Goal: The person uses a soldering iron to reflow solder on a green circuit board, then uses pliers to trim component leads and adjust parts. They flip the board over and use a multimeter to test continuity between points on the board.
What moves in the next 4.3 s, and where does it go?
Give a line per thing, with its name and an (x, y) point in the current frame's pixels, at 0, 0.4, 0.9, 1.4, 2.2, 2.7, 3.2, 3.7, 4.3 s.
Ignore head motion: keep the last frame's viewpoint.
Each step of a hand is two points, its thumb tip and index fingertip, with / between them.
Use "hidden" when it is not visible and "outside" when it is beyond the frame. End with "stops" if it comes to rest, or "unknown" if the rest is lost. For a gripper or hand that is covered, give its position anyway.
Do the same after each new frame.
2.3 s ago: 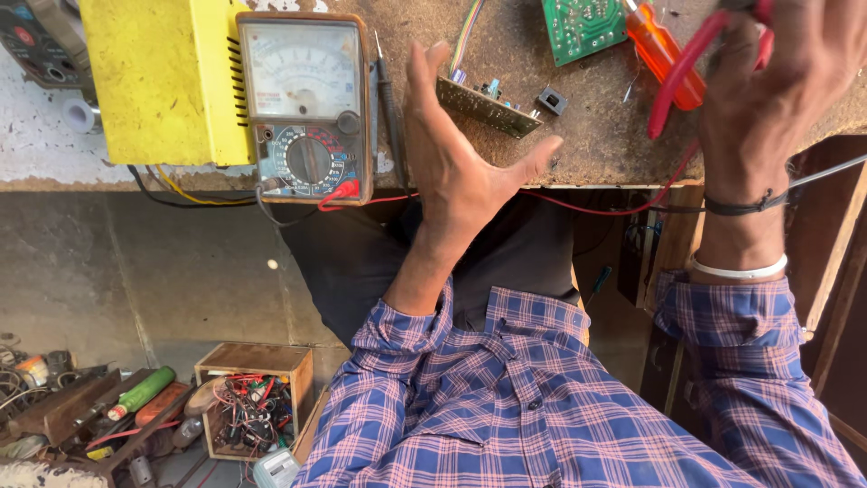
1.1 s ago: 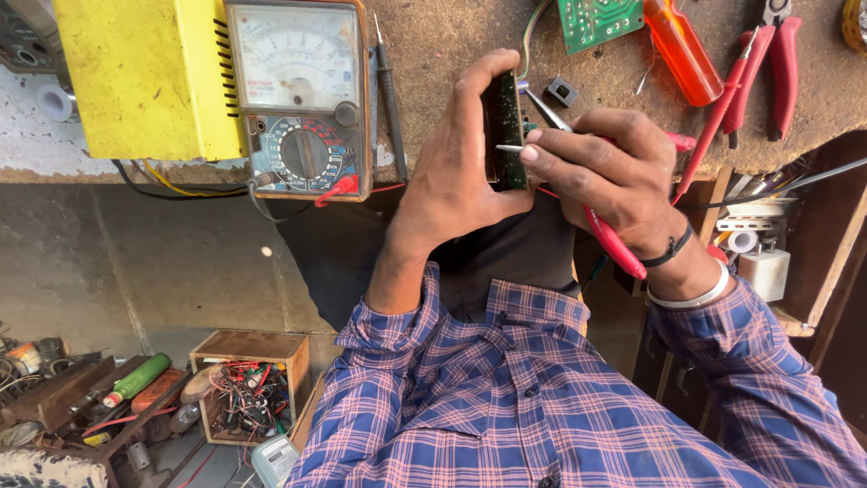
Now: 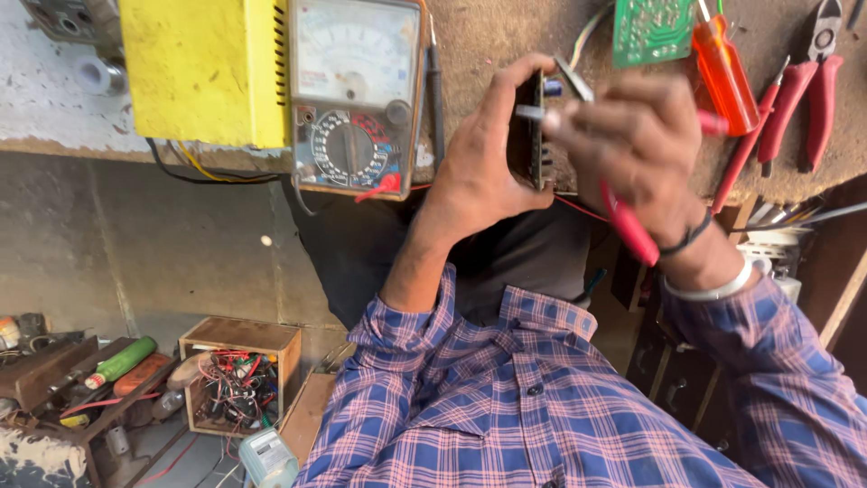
red-handled needle-nose pliers: (612, 149) (622, 98) (623, 144) (640, 87) (664, 132) (638, 109) (633, 131) (654, 162) (655, 144)
right hand: (571, 118)/(552, 117) (580, 77)/(563, 74) (575, 117)/(559, 119) (591, 65)/(572, 54) (603, 80)/(588, 81) (588, 105)/(571, 100) (580, 113)/(563, 108) (583, 128)/(579, 128) (597, 117)/(584, 113)

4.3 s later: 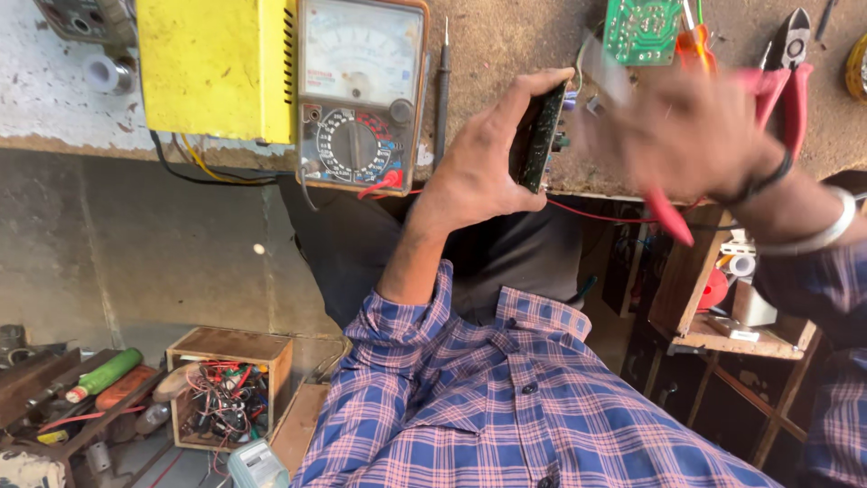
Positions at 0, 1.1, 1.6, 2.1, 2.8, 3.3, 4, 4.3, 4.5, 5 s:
green circuit board with ribbon cable: (542, 137) (542, 140) (536, 142) (542, 135) (539, 142) (542, 146) (542, 145) (540, 150) (532, 142) (513, 134)
red-handled needle-nose pliers: (653, 149) (646, 147) (635, 130) (671, 84) (683, 102) (641, 177) (656, 188) (736, 95) (695, 168) (646, 193)
left hand: (547, 199)/(563, 75) (549, 204)/(561, 76) (545, 199)/(554, 77) (547, 192)/(559, 71) (545, 192)/(556, 72) (545, 202)/(558, 80) (547, 198)/(560, 80) (547, 197)/(563, 85) (543, 205)/(552, 88) (513, 184)/(504, 47)
right hand: (598, 124)/(586, 120) (602, 145)/(574, 137) (606, 128)/(581, 124) (614, 95)/(607, 53) (635, 77)/(621, 49) (570, 160)/(568, 158) (601, 143)/(585, 137) (694, 59)/(690, 36) (673, 148)/(677, 124) (624, 178)/(632, 169)

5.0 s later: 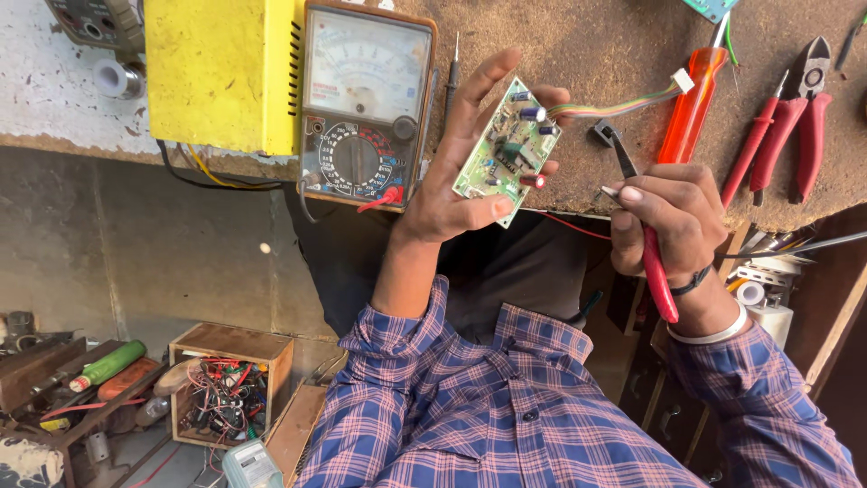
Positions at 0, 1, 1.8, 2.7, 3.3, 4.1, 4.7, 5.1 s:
green circuit board with ribbon cable: (508, 152) (509, 159) (513, 156) (517, 154) (526, 160) (551, 169) (551, 141) (545, 145)
red-handled needle-nose pliers: (645, 217) (637, 216) (632, 221) (627, 223) (625, 221) (632, 224) (629, 210) (623, 170)
left hand: (507, 204)/(503, 63) (506, 215)/(506, 70) (518, 214)/(500, 84) (523, 213)/(496, 139) (544, 218)/(515, 151) (578, 243)/(548, 100) (573, 203)/(549, 85) (561, 207)/(552, 88)
right hand: (623, 200)/(631, 191) (605, 201)/(611, 192) (600, 196)/(604, 191) (597, 200)/(602, 195) (594, 199)/(601, 191) (600, 201)/(603, 196) (587, 202)/(568, 206) (581, 165)/(564, 163)

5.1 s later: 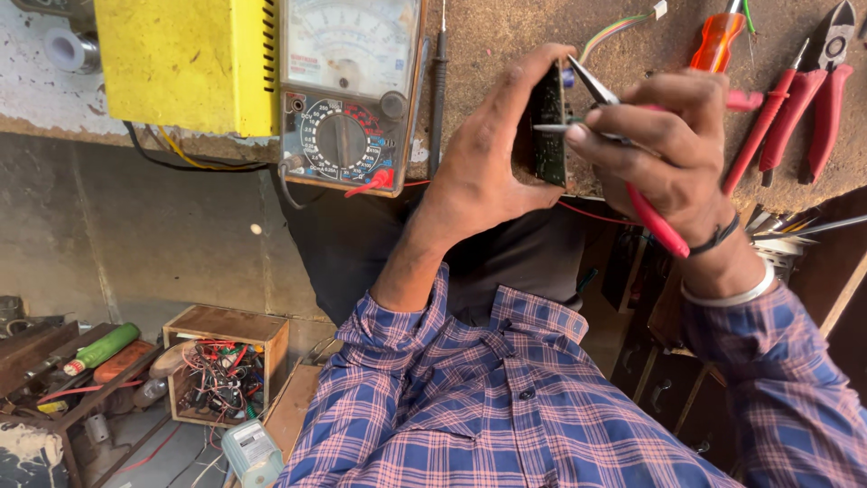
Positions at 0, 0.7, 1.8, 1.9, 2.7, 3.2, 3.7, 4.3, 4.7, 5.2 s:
green circuit board with ribbon cable: (549, 122) (541, 128) (544, 134) (545, 131) (529, 121) (510, 146) (522, 156) (549, 205) (541, 203) (544, 199)
red-handled needle-nose pliers: (631, 149) (614, 165) (614, 132) (610, 145) (672, 148) (702, 97) (745, 98) stops
left hand: (564, 190)/(557, 60) (563, 192)/(555, 51) (561, 196)/(560, 60) (562, 195)/(561, 57) (536, 187)/(544, 58) (491, 188)/(559, 82) (479, 123)/(502, 145) (541, 206)/(581, 196) (525, 202)/(565, 206) (512, 200)/(572, 184)
right hand: (585, 145)/(568, 142) (580, 153)/(567, 154) (587, 112)/(574, 116) (581, 130)/(566, 132) (647, 128)/(644, 116) (641, 152)/(688, 47) (637, 172)/(639, 155) (585, 181)/(601, 172) (578, 188)/(591, 173) (606, 204)/(597, 154)

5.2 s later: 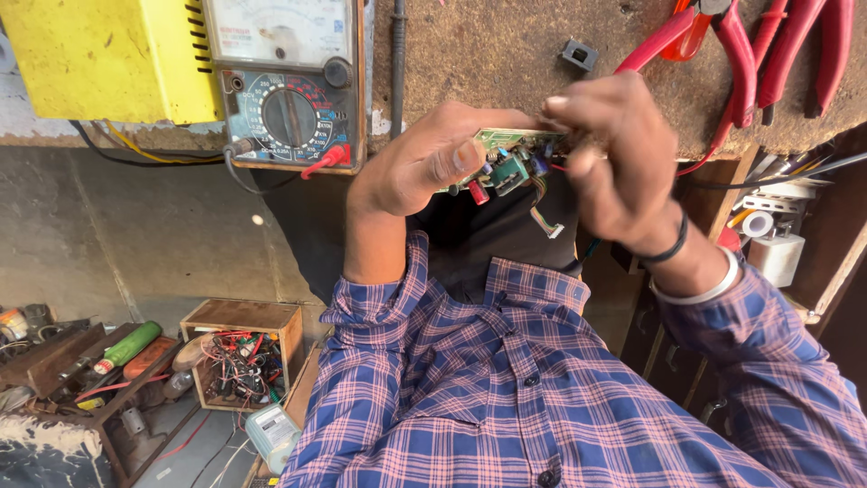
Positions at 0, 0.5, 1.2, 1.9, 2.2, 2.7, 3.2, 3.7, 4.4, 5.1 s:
green circuit board with ribbon cable: (508, 156) (518, 148) (506, 147) (530, 101) (560, 132) (558, 89) (555, 102) (557, 107) (557, 88) (580, 94)
left hand: (462, 158)/(544, 137) (529, 241)/(541, 75) (530, 238)/(536, 76) (578, 188)/(514, 29) (520, 123)/(517, 46) (512, 99)/(497, 63) (540, 116)/(515, 72) (544, 120)/(515, 87) (547, 142)/(515, 10) (557, 156)/(518, 7)
right hand: (575, 153)/(565, 99) (555, 247)/(563, 126) (548, 258)/(578, 95) (584, 102)/(597, 70) (621, 89)/(619, 68) (582, 124)/(626, 9) (563, 130)/(596, 54) (552, 134)/(608, 43) (554, 155)/outside (570, 164)/outside

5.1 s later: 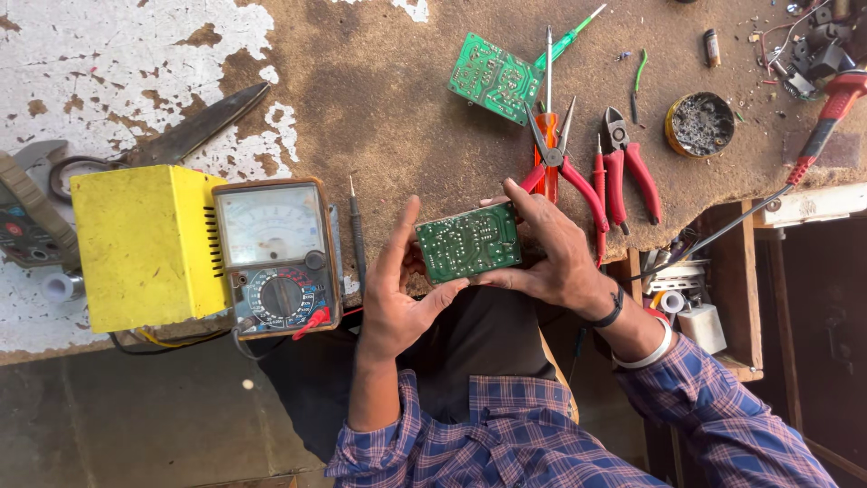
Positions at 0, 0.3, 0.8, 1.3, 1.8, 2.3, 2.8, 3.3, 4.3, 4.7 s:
green circuit board with ribbon cable: (469, 243) (467, 243) (467, 244) (464, 237) (463, 237) (463, 237) (462, 235) (465, 238) (407, 218) (461, 224)
red-handled needle-nose pliers: (554, 160) (554, 160) (554, 160) (554, 160) (554, 160) (554, 160) (554, 160) (554, 160) (554, 160) (586, 155)
orange-handled screwdriver: (545, 155) (545, 155) (545, 155) (545, 155) (545, 155) (545, 155) (545, 155) (545, 155) (545, 155) (572, 144)
left hand: (466, 284)/(415, 203) (463, 283)/(419, 210) (463, 286)/(403, 207) (458, 279)/(409, 214) (458, 278)/(394, 206) (462, 278)/(407, 208) (459, 279)/(407, 209) (460, 279)/(410, 208) (421, 265)/(344, 210) (471, 264)/(402, 206)
right hand: (482, 286)/(511, 183) (483, 288)/(508, 184) (484, 290)/(510, 187) (481, 273)/(510, 183) (479, 275)/(510, 185) (480, 275)/(510, 185) (490, 265)/(509, 184) (511, 239)/(515, 193) (487, 243)/(491, 205) (494, 237)/(505, 187)

